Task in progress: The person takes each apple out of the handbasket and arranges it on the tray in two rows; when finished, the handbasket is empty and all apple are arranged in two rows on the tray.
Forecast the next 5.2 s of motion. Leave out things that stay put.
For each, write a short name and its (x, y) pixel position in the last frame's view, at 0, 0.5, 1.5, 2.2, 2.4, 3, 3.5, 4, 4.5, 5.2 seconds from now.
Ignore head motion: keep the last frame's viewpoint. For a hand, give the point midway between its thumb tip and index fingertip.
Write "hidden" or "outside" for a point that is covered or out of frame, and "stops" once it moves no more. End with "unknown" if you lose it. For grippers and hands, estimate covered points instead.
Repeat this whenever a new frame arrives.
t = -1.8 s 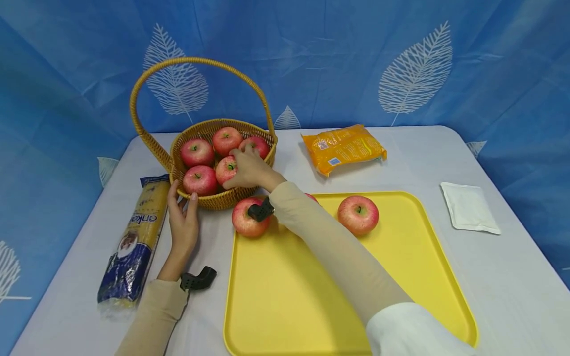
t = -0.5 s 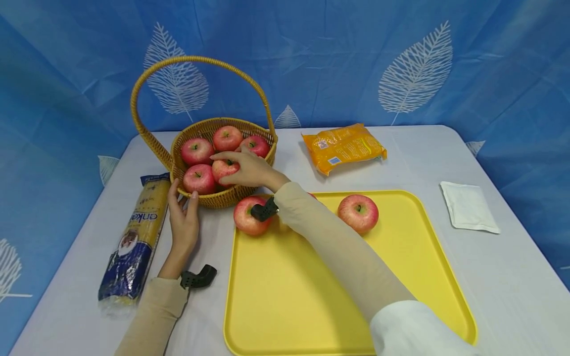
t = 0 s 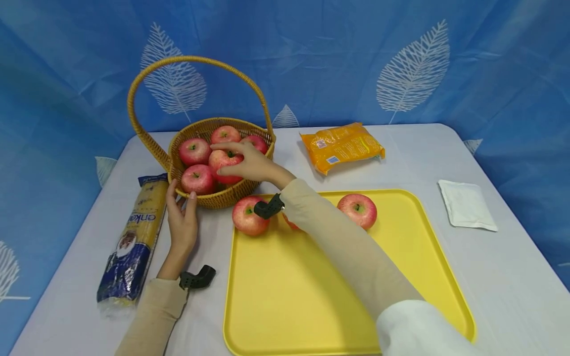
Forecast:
red apple: (226, 165) (238, 162) (332, 172) (409, 197) (414, 208) (417, 216) stops
right hand: (214, 159) (228, 156) (326, 167) (405, 194) (410, 206) (412, 212) (414, 209) (420, 203) (398, 207) (313, 226)

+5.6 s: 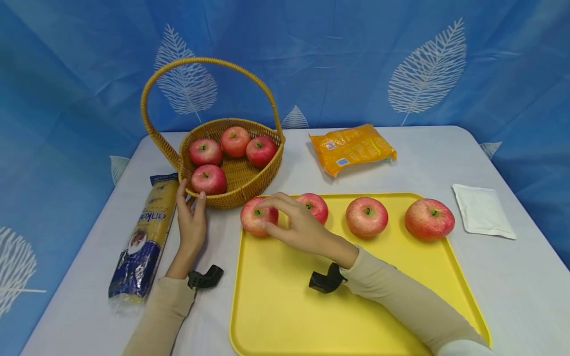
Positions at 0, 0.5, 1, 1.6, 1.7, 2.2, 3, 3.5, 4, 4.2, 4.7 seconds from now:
right hand: (259, 218) (224, 186) (215, 154) (213, 142) (210, 146) (200, 164) (198, 171) (197, 168) (196, 166) (195, 164) (196, 158)

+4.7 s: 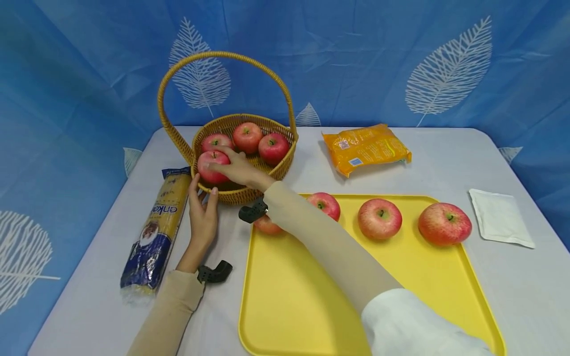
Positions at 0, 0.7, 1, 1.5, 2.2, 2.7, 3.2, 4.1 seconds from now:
red apple: (214, 167) (216, 155) (221, 155) (236, 193) (261, 258) (265, 283) (263, 286) (263, 288)
right hand: (209, 154) (217, 142) (224, 143) (235, 189) (260, 260) (262, 289) (259, 293) (270, 289)

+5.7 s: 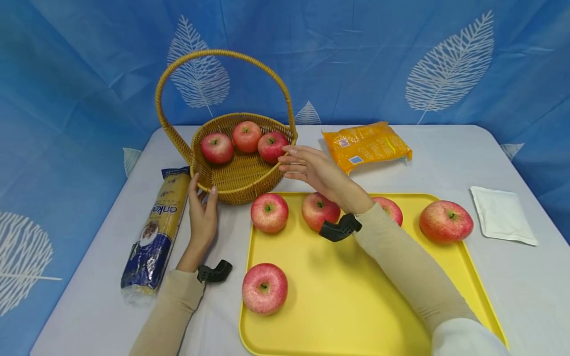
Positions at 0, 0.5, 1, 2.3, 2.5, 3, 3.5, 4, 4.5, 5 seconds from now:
red apple: (273, 147) (273, 147) (273, 147) (267, 151) (267, 151) (262, 154) (260, 158) (257, 156) (255, 146) (256, 145)
right hand: (288, 151) (278, 122) (268, 117) (258, 136) (257, 139) (249, 146) (247, 158) (245, 154) (245, 139) (250, 133)

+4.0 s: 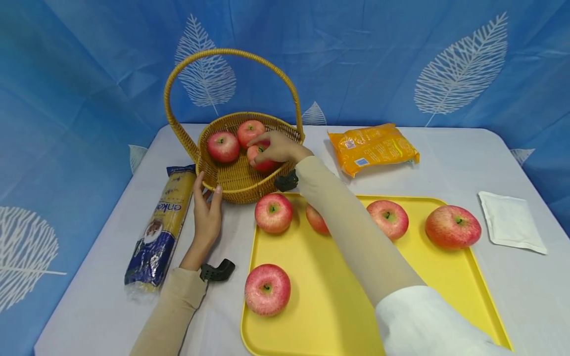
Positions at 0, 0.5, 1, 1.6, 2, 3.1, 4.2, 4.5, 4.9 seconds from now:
red apple: (263, 156) (261, 147) (262, 145) (267, 156) (278, 191) (332, 288) stops
right hand: (251, 154) (251, 139) (256, 134) (264, 143) (275, 182) (323, 299) (323, 291) stops

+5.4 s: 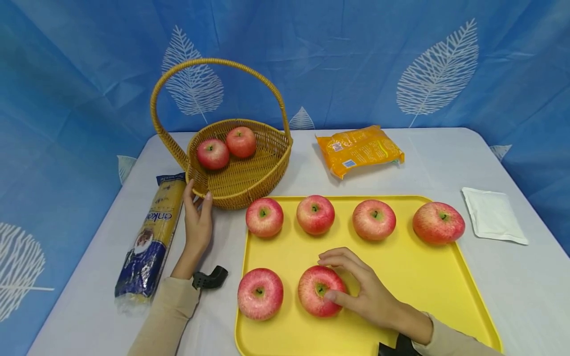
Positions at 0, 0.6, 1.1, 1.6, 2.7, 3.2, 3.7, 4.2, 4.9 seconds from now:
right hand: (324, 282) (330, 258) (308, 177) (271, 136) (241, 121) (244, 116) (243, 121) (238, 133) (242, 134)

